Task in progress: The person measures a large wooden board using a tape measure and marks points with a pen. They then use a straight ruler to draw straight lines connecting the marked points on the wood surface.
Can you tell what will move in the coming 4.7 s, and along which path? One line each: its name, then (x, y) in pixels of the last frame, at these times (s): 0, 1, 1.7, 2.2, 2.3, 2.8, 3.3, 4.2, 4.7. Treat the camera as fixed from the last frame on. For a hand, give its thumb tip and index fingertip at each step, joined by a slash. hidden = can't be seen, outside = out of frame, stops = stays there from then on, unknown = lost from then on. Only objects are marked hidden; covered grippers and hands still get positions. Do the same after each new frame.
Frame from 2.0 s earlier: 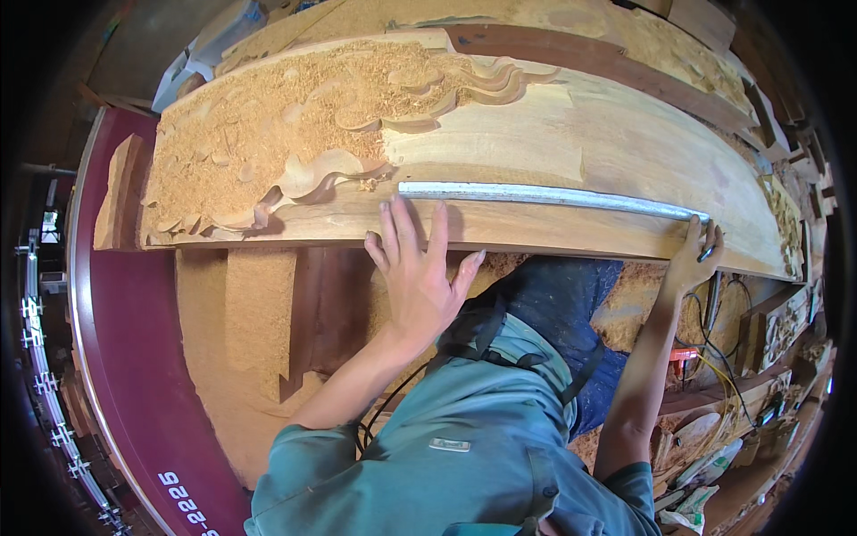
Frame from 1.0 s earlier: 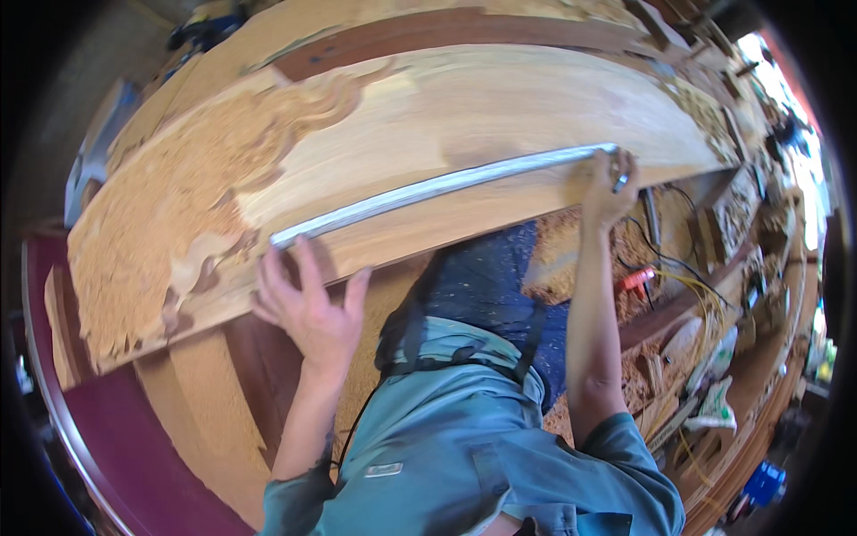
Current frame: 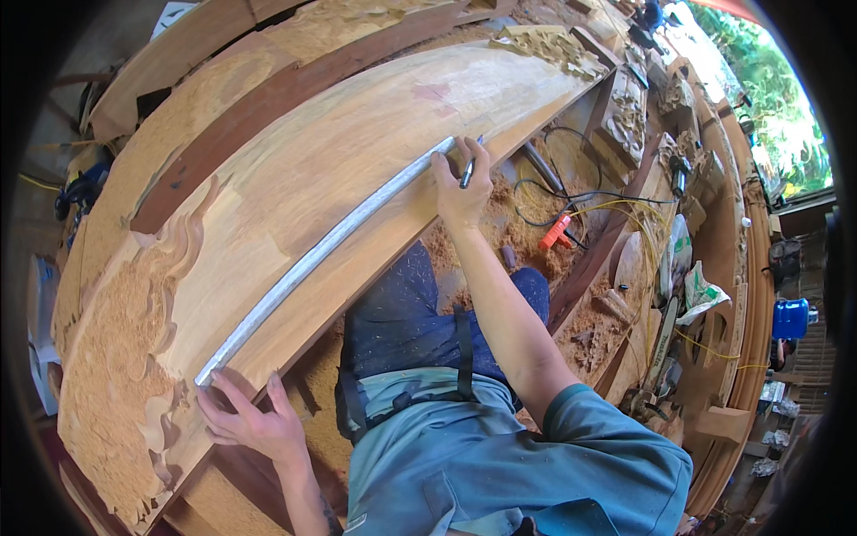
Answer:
flexible metal ruler strip: (319, 252) (323, 247) (320, 250) (320, 250) (321, 250) (316, 256) (303, 275) (311, 259) (320, 250)
marker pen: (470, 166) (469, 160) (474, 159) (238, 348) (234, 343) (232, 345) (296, 277) (456, 158) (410, 196)
right hand: (436, 155)/(464, 141) (422, 166)/(463, 135) (434, 156)/(472, 129) (223, 366)/(215, 353) (218, 364)/(214, 352) (219, 366)/(212, 353) (281, 291)/(275, 284) (432, 160)/(426, 157) (391, 199)/(385, 194)

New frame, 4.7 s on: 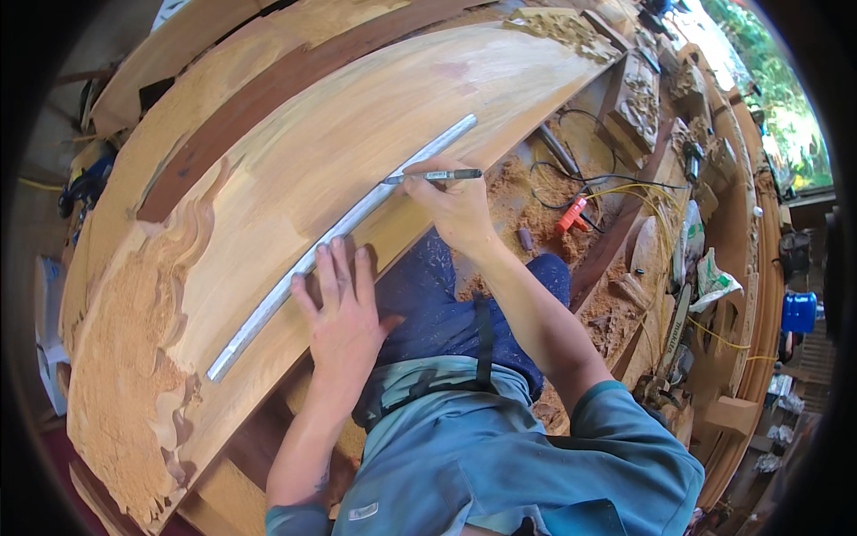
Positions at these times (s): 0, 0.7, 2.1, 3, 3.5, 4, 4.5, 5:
flexible metal ruler strip: (337, 232) (343, 225) (379, 200) (392, 186) (392, 185) (385, 195) (383, 209) (379, 211)
marker pen: (433, 176) (503, 120) (503, 128) (514, 123) (514, 123) (515, 124) (525, 122) (524, 126)
left hand: (395, 320)/(361, 252) (400, 326)/(358, 252) (292, 296)/(275, 287) (313, 270)/(305, 254) (316, 266)/(306, 254) (320, 270)/(312, 255) (335, 272)/(323, 255) (334, 267)/(325, 250)
right hand: (413, 178)/(406, 173) (486, 116)/(481, 114) (485, 118)/(493, 109) (496, 111)/(509, 104) stops

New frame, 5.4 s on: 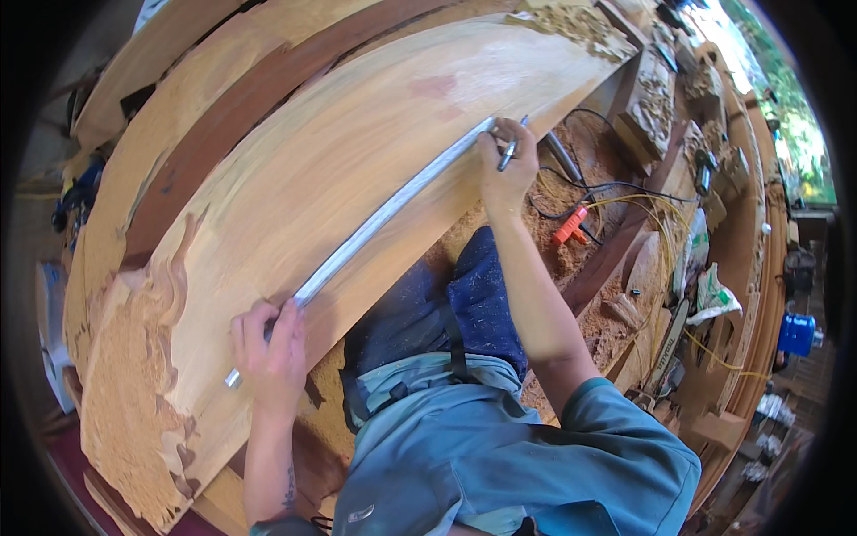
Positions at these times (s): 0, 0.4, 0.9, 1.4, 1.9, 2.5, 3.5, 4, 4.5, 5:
flexible metal ruler strip: (364, 233) (367, 228) (370, 227) (367, 218) (381, 220) (486, 339) (365, 377) (389, 382) stops
marker pen: (512, 147) (493, 161) (510, 151) (517, 143) (571, 246) (463, 343) (436, 351) (200, 384) (195, 383) (208, 368)
left hand: (296, 316)/(291, 301) (293, 318)/(289, 306) (293, 318)/(287, 308) (290, 314)/(281, 305) (299, 309)/(288, 302) (420, 365)/(401, 362) (369, 391)/(353, 380) (390, 398)/(377, 389) stops
right hand: (490, 135)/(505, 121) (474, 154)/(465, 151) (490, 141)/(482, 140) (500, 131)/(494, 130) (569, 224)/(559, 214) (441, 369)/(455, 346) (409, 370)/(397, 328) (204, 406)/(202, 394) (201, 405)/(199, 392) (211, 389)/(210, 378)

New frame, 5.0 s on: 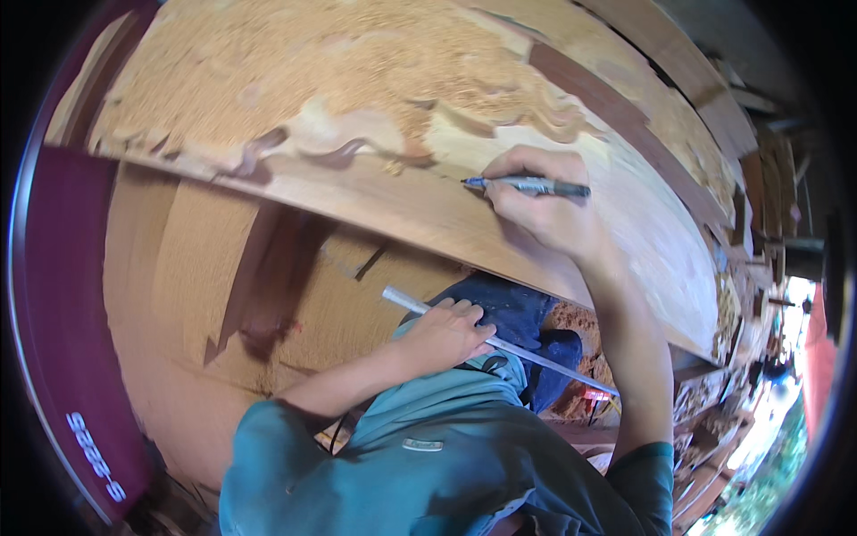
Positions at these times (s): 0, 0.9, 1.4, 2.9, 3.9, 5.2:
flexible metal ruler strip: (506, 346) (623, 330) (670, 372) (669, 349) (585, 324) (585, 337)
marker pen: (525, 185) (641, 405) (659, 433) (659, 403) (669, 336) (693, 268)
left hand: (489, 353)/(484, 334) (621, 272)/(655, 242) (678, 219)/(674, 193) (694, 254)/(711, 227) (589, 361)/(592, 351) (602, 363)/(599, 365)
right hand: (494, 190)/(490, 181) (622, 402)/(635, 393) (655, 426)/(664, 417) (654, 392)/(666, 388) (670, 323)/(668, 316) (690, 254)/(686, 250)

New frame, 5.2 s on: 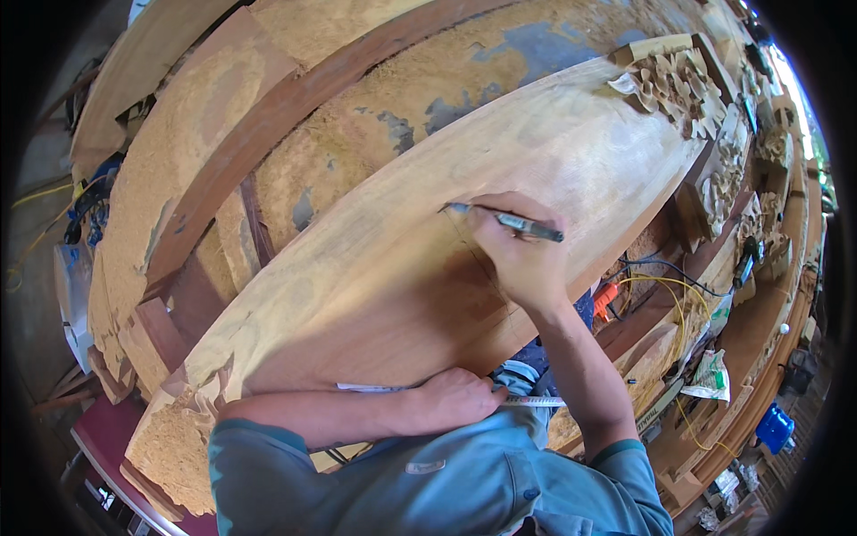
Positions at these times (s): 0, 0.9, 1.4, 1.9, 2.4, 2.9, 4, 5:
flexible metal ruler strip: (449, 394) (450, 386) (467, 382) (532, 335) (536, 304) (549, 299) (660, 178) (664, 174)
marker pen: (506, 220) (511, 206) (644, 241) (672, 211) (630, 202) (613, 214) (697, 212) (691, 195)
left hand: (484, 403)/(496, 390) (487, 396)/(492, 386) (476, 390)/(493, 373) (566, 365)/(564, 362) (579, 334)/(581, 326) (600, 333)/(602, 324) (548, 61)/(544, 64) (568, 66)/(554, 73)
right hand: (474, 214)/(469, 205) (481, 200)/(478, 193) (625, 222)/(622, 210) (668, 198)/(657, 181) (622, 191)/(611, 174) (589, 204)/(583, 177) (689, 212)/(688, 204) (680, 199)/(680, 186)

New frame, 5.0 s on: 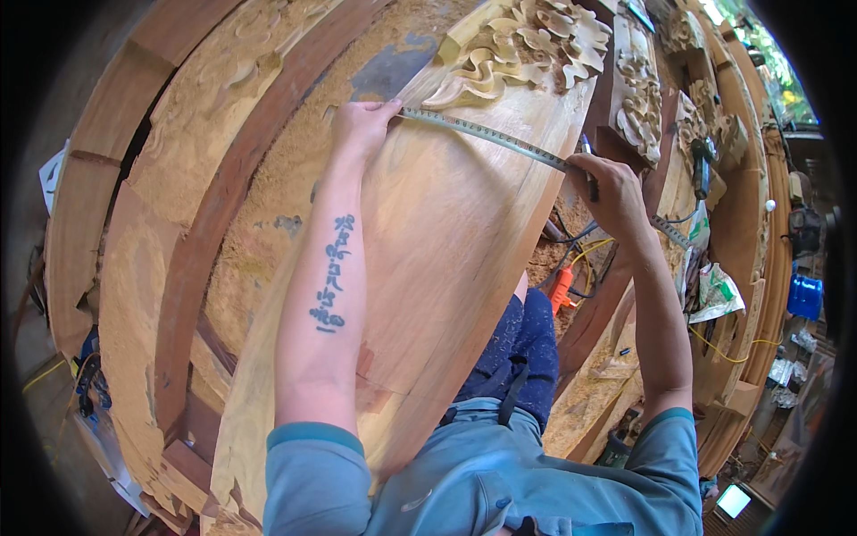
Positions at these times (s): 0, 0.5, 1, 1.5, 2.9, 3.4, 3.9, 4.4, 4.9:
flexible metal ruler strip: (549, 159) (531, 149) (531, 151) (554, 157) (457, 375) (443, 382) (439, 386) (426, 380) (429, 380)
marker pen: (589, 166) (555, 163) (542, 112) (476, 123) (517, 402) (509, 399) (491, 397) (450, 379) (445, 372)
left hand: (400, 102)/(395, 114) (399, 102)/(396, 113) (393, 103)/(390, 110) (398, 101)/(393, 113) (361, 395)/(341, 365) (382, 396)/(354, 351) (376, 393)/(347, 348) (375, 394)/(347, 348) (380, 402)/(348, 356)
right hand: (579, 177)/(573, 163) (530, 162)/(529, 129) (520, 101)/(510, 94) (465, 120)/(460, 132) (501, 405)/(502, 400) (490, 403)/(492, 395) (461, 407)/(471, 391) (422, 384)/(432, 379) (427, 382)/(434, 378)

